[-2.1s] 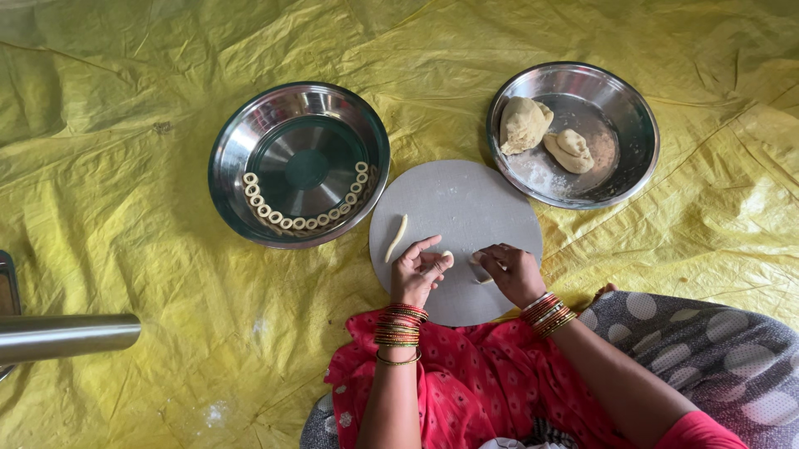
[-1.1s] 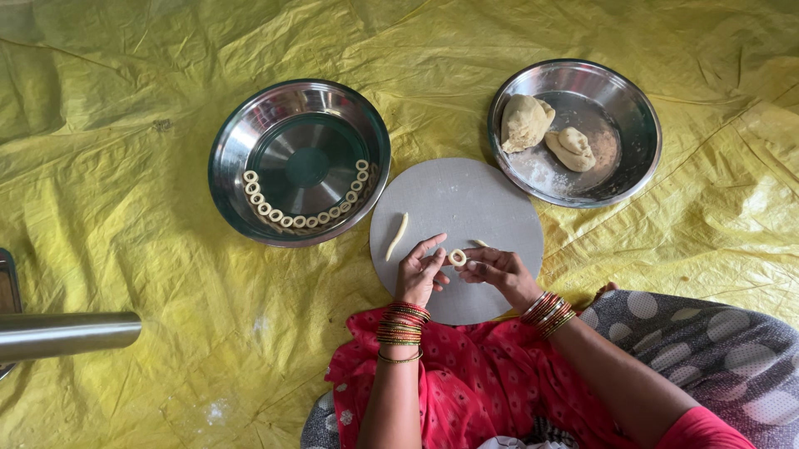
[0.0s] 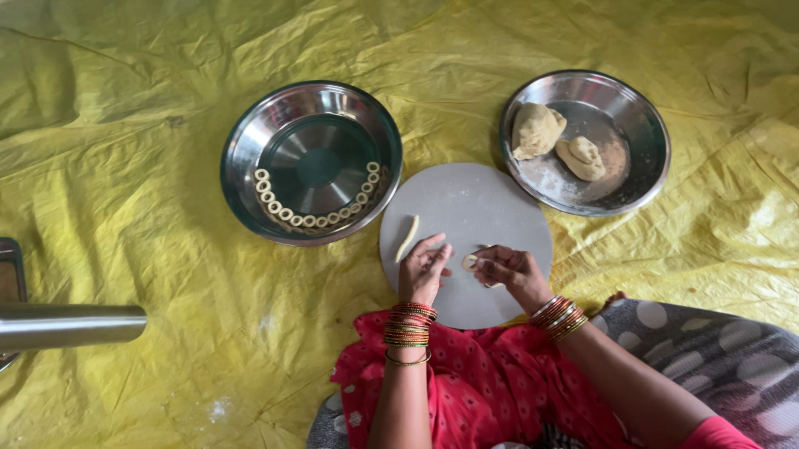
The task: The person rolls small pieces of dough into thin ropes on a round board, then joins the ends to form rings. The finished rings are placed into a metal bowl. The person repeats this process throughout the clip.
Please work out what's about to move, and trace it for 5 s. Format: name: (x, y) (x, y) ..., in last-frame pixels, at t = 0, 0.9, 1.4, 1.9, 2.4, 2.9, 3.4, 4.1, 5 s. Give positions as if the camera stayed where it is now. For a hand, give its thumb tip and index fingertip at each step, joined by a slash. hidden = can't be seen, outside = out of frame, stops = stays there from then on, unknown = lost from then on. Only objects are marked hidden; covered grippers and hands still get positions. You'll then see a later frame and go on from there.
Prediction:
small dough ring: (471, 262) (375, 152) stops
thin dough rope: (492, 252) (492, 252) (492, 252) (503, 268) (507, 282) (493, 270) (489, 253) (491, 258) (501, 265)
left hand: (448, 247)/(443, 235) (377, 227)/(380, 219) (386, 232)/(385, 226) (428, 240)/(425, 232) (480, 272)/(488, 266) (486, 268)/(487, 254) (468, 253)/(473, 242) (488, 255)/(478, 230) (489, 270)/(493, 236)
right hand: (485, 262)/(476, 256) (384, 142)/(384, 142) (411, 148)/(410, 148) (505, 256)/(507, 245) (509, 280)/(504, 266) (489, 286)/(481, 257) (500, 263)/(491, 253) (499, 264)/(492, 263) (506, 254)/(493, 261)

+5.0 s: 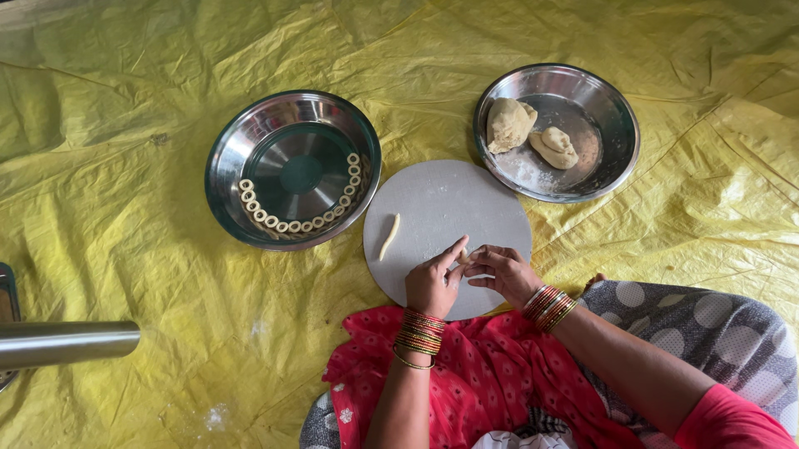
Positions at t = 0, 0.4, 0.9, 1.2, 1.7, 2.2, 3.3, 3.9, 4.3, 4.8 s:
small dough ring: hidden (460, 255) (452, 253) (451, 252) (455, 259) (459, 261) (455, 266) (439, 214) (362, 146) (363, 151)
left hand: (463, 267)/(464, 234) (465, 265)/(460, 227) (456, 260)/(431, 227) (452, 254)/(431, 228) (444, 256)/(445, 237) (452, 258)/(447, 243) (450, 265)/(439, 245) (407, 237)/(402, 228) (391, 234)/(387, 226) (384, 236)/(382, 228)
right hand: (480, 251)/(469, 259) (474, 258)/(468, 263) (479, 258)/(473, 251) (480, 264)/(473, 247) (471, 254)/(458, 256) (469, 259)/(460, 258) (468, 261)/(460, 261) (471, 193)/(450, 205) (370, 142)/(372, 143) (366, 147)/(376, 138)

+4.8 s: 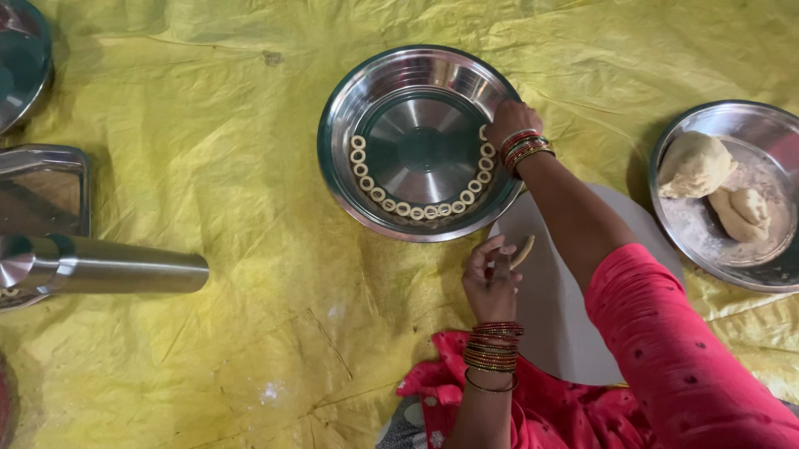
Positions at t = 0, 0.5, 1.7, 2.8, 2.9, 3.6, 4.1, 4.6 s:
thin dough rope: (630, 335) (630, 335) (662, 313) hidden hidden hidden hidden hidden
thicker dough rope: (522, 252) (522, 252) (608, 320) (561, 273) (557, 269) (557, 261) (561, 325) (557, 280)
left hand: (503, 250)/(502, 239) (499, 251)/(493, 236) (586, 316)/(591, 309) (505, 269)/(505, 254) (503, 266)/(504, 250) (510, 255)/(504, 241) stops
right hand: (488, 128)/(502, 119) (507, 126)/(514, 125) (637, 308)/(639, 296) (528, 238)/(567, 191) (531, 225)/(573, 179) (538, 220)/(583, 178) (536, 342)/(578, 292) (551, 270)/(600, 234)

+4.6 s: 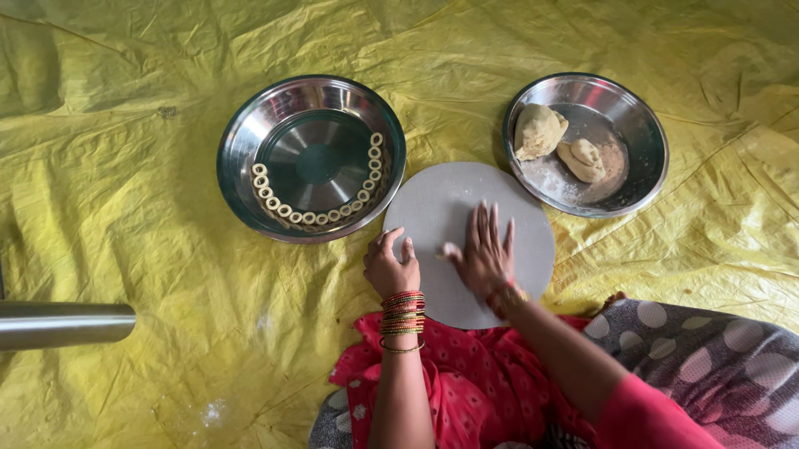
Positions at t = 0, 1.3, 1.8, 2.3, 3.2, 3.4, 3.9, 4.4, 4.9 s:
thicker dough rope: (449, 252) (462, 245) (470, 286) (479, 238) (488, 254) (482, 280) (492, 261) (494, 250) (478, 269)
left hand: (408, 240)/(398, 229) (409, 237)/(395, 227) (403, 234)/(381, 224) (404, 234)/(383, 225) (401, 234)/(383, 226) (401, 232)/(385, 224) (401, 233)/(385, 225) (411, 242)/(399, 230) (418, 258)/(407, 237)
right hand: (445, 245)/(478, 206) (460, 218)/(495, 185) (463, 296)/(497, 254) (430, 212)/(463, 170) (421, 266)/(453, 220) (424, 326)/(452, 270) (441, 274)/(476, 231) (449, 249)/(478, 208) (459, 300)/(492, 256)

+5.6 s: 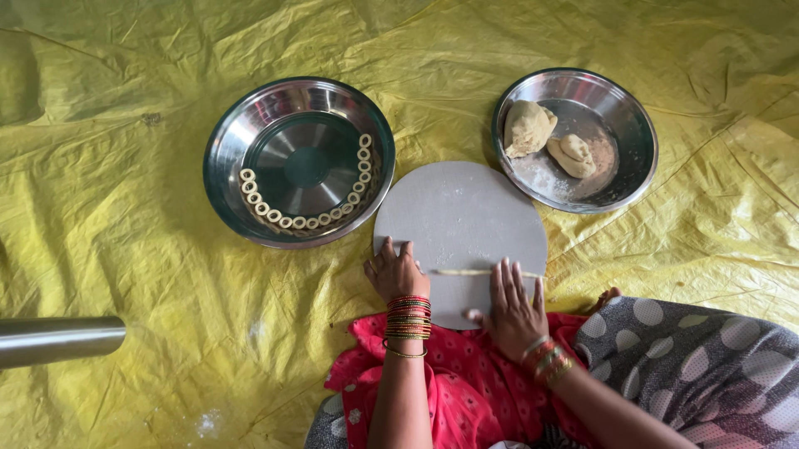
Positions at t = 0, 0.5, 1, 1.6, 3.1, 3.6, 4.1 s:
thicker dough rope: (483, 272) (491, 269) (498, 242) (493, 240) (471, 272) (500, 282) (497, 283)
left hand: (414, 263)/(406, 244) (414, 263)/(406, 244) (414, 262)/(407, 245) (414, 260)/(408, 245) (405, 249)/(402, 233) stops
right hand: (471, 310)/(500, 264) (480, 300)/(513, 256) (491, 247)/(526, 214) (484, 234)/(523, 195) (439, 218)/(467, 176) (417, 246)/(437, 198) (416, 251)/(428, 204)

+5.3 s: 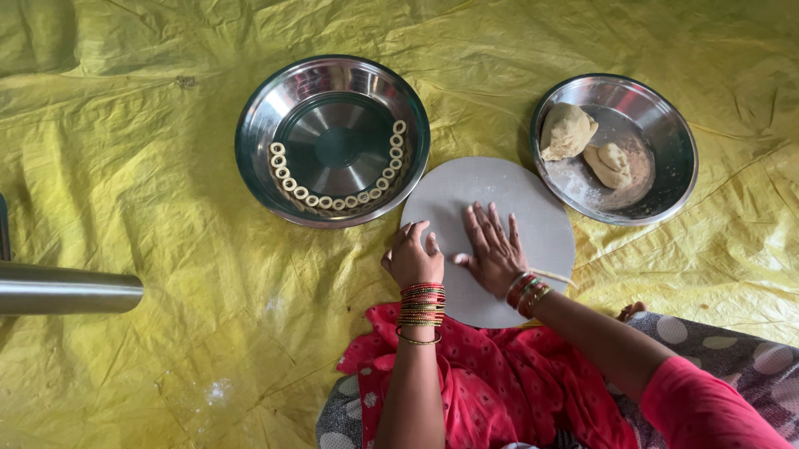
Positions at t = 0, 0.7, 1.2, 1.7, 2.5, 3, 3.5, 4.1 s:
thicker dough rope: (533, 271) (522, 255) (523, 255) (504, 251) (504, 251) (513, 264) (517, 269) (505, 279)
right hand: (453, 257)/(470, 208) (444, 236)/(468, 192) (444, 236)/(470, 192) (463, 200)/(492, 155) (467, 186)/(493, 143) (463, 249)/(482, 202) (464, 261)/(485, 214) (481, 261)/(497, 213)

